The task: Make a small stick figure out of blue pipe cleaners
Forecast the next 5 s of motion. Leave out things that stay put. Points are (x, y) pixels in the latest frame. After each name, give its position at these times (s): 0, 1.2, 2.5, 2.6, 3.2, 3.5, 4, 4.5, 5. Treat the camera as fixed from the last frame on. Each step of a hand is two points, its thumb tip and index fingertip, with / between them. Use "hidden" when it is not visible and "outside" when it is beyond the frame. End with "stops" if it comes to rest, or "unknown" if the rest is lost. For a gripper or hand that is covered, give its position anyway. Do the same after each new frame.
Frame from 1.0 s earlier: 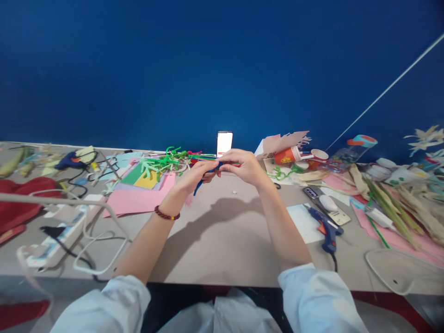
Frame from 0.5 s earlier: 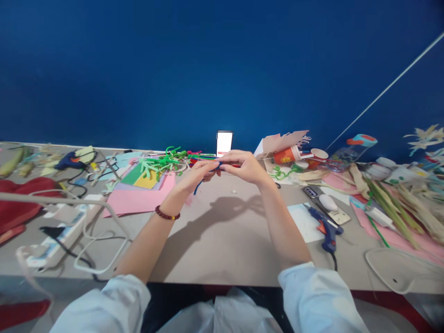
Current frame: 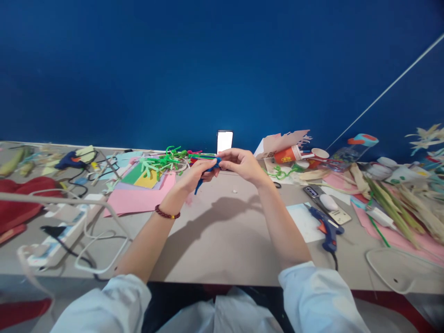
blue pipe cleaner figure: (214, 167) (215, 165) (220, 158) (220, 158) (218, 159) (219, 161) (217, 169) (219, 163) (215, 160)
left hand: (217, 160)/(216, 175) (215, 157)/(217, 175) (222, 163)/(221, 156) (221, 162)/(220, 155) (220, 163)/(219, 158) (220, 163)/(220, 159) (218, 161)/(216, 176) (219, 161)/(223, 162) (218, 159)/(218, 158)
right hand: (220, 165)/(216, 159) (222, 161)/(218, 158) (226, 158)/(222, 154) (226, 159)/(222, 154) (223, 160)/(220, 157) (225, 160)/(220, 157) (226, 167)/(220, 162) (223, 162)/(224, 158) (230, 155)/(224, 150)

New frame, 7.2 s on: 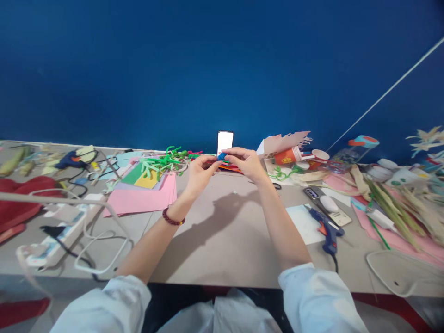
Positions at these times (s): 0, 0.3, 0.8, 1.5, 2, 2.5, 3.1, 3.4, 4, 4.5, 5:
blue pipe cleaner figure: (221, 157) (219, 159) (218, 158) (221, 160) (220, 160) (221, 159) (220, 158) (222, 158) (222, 159) (213, 171) (211, 171)

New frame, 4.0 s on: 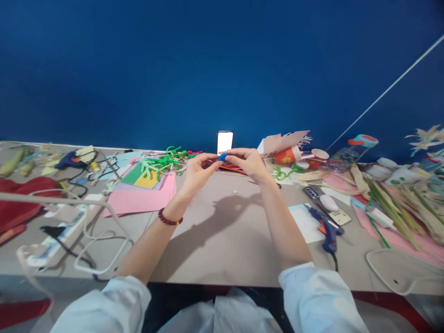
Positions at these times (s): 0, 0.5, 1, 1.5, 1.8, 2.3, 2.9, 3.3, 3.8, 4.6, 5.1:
blue pipe cleaner figure: (222, 158) (213, 170) (211, 171) (215, 169) (215, 170) (212, 175) (210, 178) (210, 179) (210, 179) (216, 170) (220, 169)
left hand: (222, 161)/(220, 158) (222, 161)/(222, 162) (220, 160)/(219, 163) (225, 164)/(223, 165) (226, 166)/(225, 166) (224, 169)/(223, 171) (226, 168)/(221, 173) (226, 168)/(220, 173) (226, 168)/(220, 173) (219, 159)/(222, 164) (218, 159)/(219, 160)
right hand: (226, 159)/(223, 154) (221, 160)/(218, 156) (221, 159)/(218, 156) (222, 169)/(218, 159) (222, 166)/(217, 162) (222, 170)/(216, 165) (221, 170)/(216, 168) (221, 170)/(217, 168) (222, 170)/(217, 169) (224, 164)/(219, 156) (222, 160)/(218, 155)

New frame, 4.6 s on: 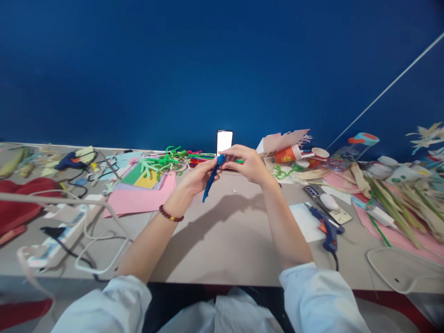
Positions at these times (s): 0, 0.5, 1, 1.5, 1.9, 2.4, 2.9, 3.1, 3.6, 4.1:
left hand: (219, 159)/(221, 164) (218, 158)/(219, 160) (215, 156)/(214, 157) (217, 158)/(219, 161) (216, 156)/(218, 161) (217, 158)/(217, 159) (219, 161)/(219, 161) (219, 161)/(219, 161) (222, 163)/(223, 166) (222, 163)/(222, 167)
right hand: (224, 164)/(218, 156) (222, 160)/(218, 154) (214, 165)/(217, 164) (213, 162)/(215, 170) (212, 163)/(215, 171) (223, 155)/(220, 154) (220, 156)/(216, 154) (222, 154)/(218, 150) stops

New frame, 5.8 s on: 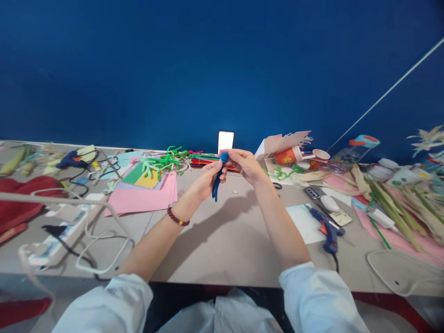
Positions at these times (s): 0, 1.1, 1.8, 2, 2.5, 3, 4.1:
left hand: (225, 161)/(227, 166) (221, 160)/(221, 169) (222, 163)/(220, 173) (221, 162)/(220, 171) (224, 162)/(224, 167) (224, 162)/(225, 166) (220, 161)/(218, 155)
right hand: (229, 152)/(222, 151) (223, 157)/(218, 156) (223, 160)/(220, 157) (222, 159)/(220, 157) (232, 148)/(225, 149) (225, 155)/(222, 154) (224, 156)/(223, 151)

